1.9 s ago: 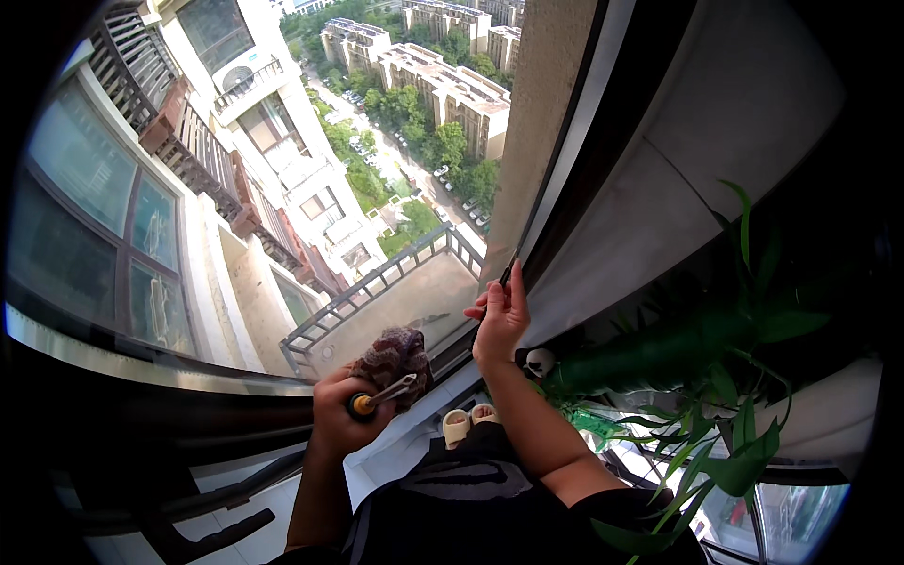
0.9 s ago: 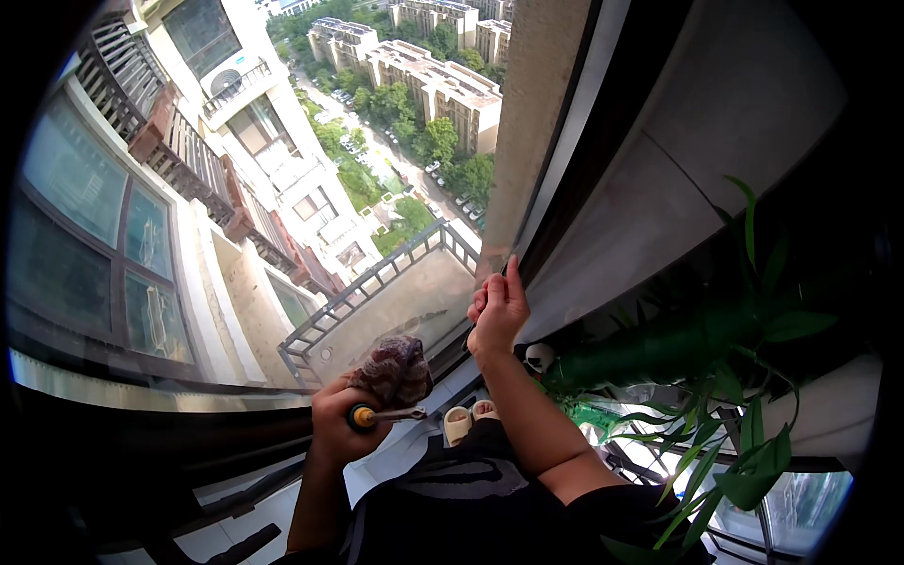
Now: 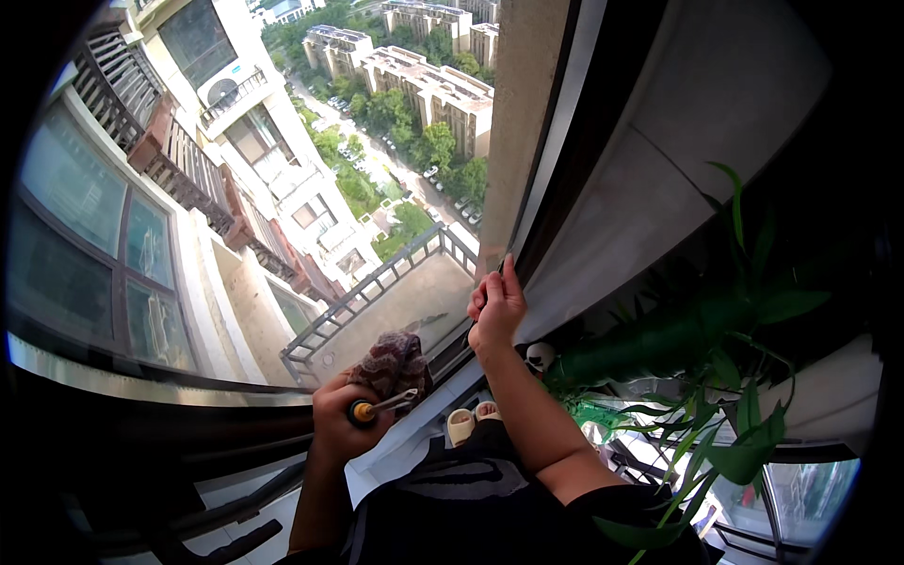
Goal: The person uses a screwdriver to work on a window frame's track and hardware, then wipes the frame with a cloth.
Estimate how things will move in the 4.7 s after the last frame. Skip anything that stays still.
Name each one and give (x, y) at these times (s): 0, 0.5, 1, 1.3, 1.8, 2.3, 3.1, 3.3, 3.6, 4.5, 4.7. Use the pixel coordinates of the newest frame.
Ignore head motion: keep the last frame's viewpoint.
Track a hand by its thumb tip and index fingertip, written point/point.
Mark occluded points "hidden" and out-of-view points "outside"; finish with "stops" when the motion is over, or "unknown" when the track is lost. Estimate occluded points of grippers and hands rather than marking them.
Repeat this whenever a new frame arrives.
yellow and green handled screwdriver: (377, 408) (378, 406) (377, 406) (377, 406) (377, 408) (375, 404) (329, 398) (376, 413) (354, 420) (366, 483) (281, 550)
brown patterned cloth: (393, 363) (394, 364) (392, 363) (394, 362) (394, 364) (393, 363) (481, 299) (560, 170) (524, 259) (247, 207) (299, 334)
slim black utility knife: (499, 273) (498, 272) (497, 270) (502, 270) (498, 266) (499, 267) (558, 289) (569, 209) (546, 279) (373, 361) (306, 390)
left hand: (389, 412)/(374, 407) (388, 410)/(376, 402) (388, 411)/(376, 402) (388, 412)/(376, 404) (387, 413)/(375, 405) (388, 409)/(374, 404) (408, 416)/(394, 417) (408, 433)/(392, 432) (393, 446)/(377, 445) (404, 538)/(386, 531) outside
right hand: (491, 274)/(504, 252) (491, 272)/(505, 249) (489, 274)/(503, 250) (492, 273)/(507, 251) (489, 272)/(503, 247) (491, 275)/(503, 253) (521, 290)/(519, 283) (556, 202)/(584, 178) (536, 245)/(544, 232) (219, 300)/(236, 163) (283, 382)/(258, 351)

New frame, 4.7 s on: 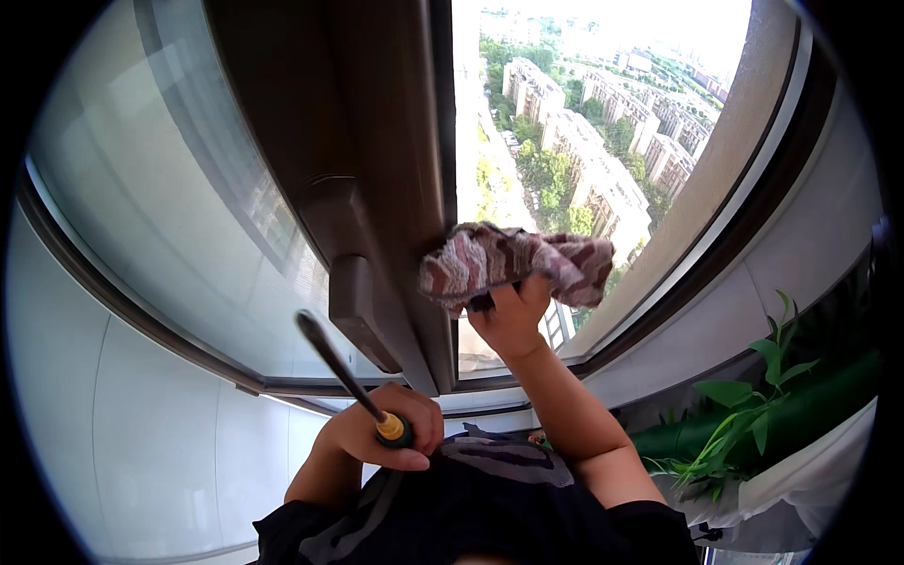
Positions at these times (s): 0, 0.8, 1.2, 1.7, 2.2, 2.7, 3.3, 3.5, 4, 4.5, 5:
yellow and green handled screwdriver: (364, 398) (250, 318) (253, 329) (271, 421) (217, 429) (277, 338) (270, 365) (296, 347) (319, 349) (324, 345) (323, 343)
brown patterned cloth: (511, 263) (446, 98) (465, 288) (410, 401) (352, 407) (401, 366) (386, 383) (410, 373) (422, 367) stops
slim black utility knife: (484, 301) hidden hidden (462, 396) (464, 400) (514, 329) (447, 321) (436, 314) (480, 302) stops
left hand: (423, 471)/(413, 456) (362, 345)/(347, 345) (371, 355)/(361, 356) (373, 461)/(371, 452) (336, 429)/(330, 428) (395, 352)/(364, 365) (373, 377)/(352, 386) (400, 366)/(378, 378) (419, 364)/(396, 375) (423, 364)/(400, 371) (423, 365)/(400, 379)
right hand: (465, 288)/(477, 254) (402, 162)/(471, 88) (436, 302)/(461, 270) (427, 439)/(420, 387) (426, 429)/(418, 366) (495, 312)/(481, 291) (442, 333)/(415, 297) (468, 325)/(410, 299) (481, 314)/(407, 303) (487, 305)/(406, 303) (488, 303)/(404, 301)

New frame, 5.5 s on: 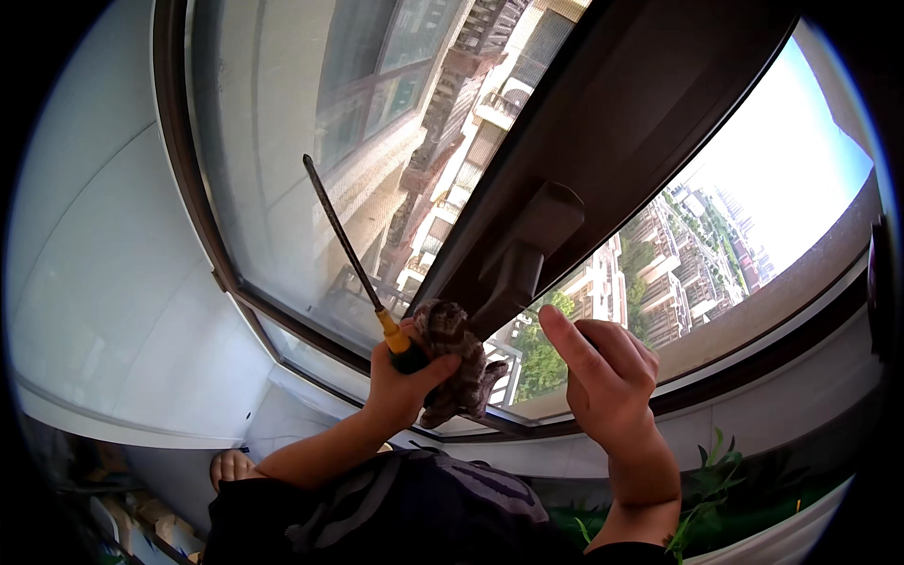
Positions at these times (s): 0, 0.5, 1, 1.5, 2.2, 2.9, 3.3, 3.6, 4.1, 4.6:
slim black utility knife: (557, 316) (546, 286) (542, 299) (541, 298) (543, 296) (551, 287) (561, 288) (566, 276) (555, 326) (556, 339)
left hand: (457, 360)/(433, 363) (455, 360)/(429, 362) (446, 364)/(439, 329) (453, 357)/(428, 362) (446, 363)/(438, 333) (442, 362)/(433, 335) (448, 364)/(439, 328) (451, 362)/(442, 343) (444, 363)/(433, 338) (442, 364)/(433, 343)
right hand: (568, 344)/(541, 311) (571, 321)/(559, 279) (567, 324)/(549, 286) (566, 317)/(546, 283) (561, 314)/(545, 282) (560, 294)/(540, 268) (566, 295)/(541, 270) (563, 305)/(542, 277) (548, 341)/(525, 310) (552, 344)/(524, 313)

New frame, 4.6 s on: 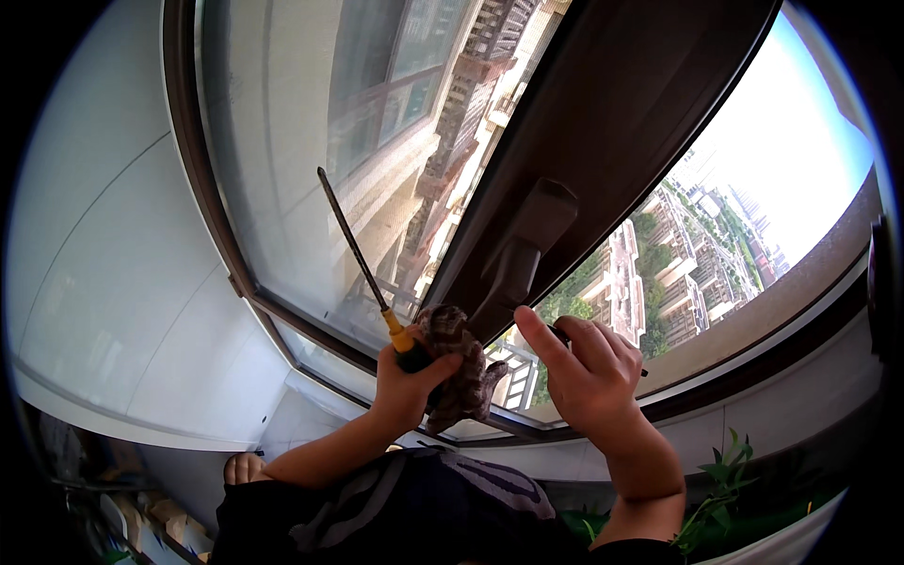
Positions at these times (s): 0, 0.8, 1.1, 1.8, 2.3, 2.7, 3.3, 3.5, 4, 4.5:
yellow and green handled screwdriver: (377, 294) (311, 268) (324, 264) (350, 261) (355, 272) (354, 274) (359, 273) stops
brown patterned cloth: (458, 367) (424, 344) (430, 350) (456, 349) (452, 357) stops
slim black utility knife: (561, 335) (533, 359) (544, 348) (553, 337) (538, 346) (547, 339) (553, 349) (552, 352) (547, 352) (560, 340)
left hand: (451, 363)/(443, 342) (416, 336)/(389, 339) (422, 342)/(398, 339) (450, 339)/(425, 337) (443, 346)/(419, 341) stops
right hand: (558, 341)/(527, 308) (532, 361)/(503, 337) (531, 358)/(514, 329) (533, 354)/(523, 318) (523, 355)/(508, 323) (526, 354)/(515, 316) (539, 361)/(522, 325) (542, 361)/(525, 326) (543, 359)/(522, 324) (547, 351)/(523, 314)

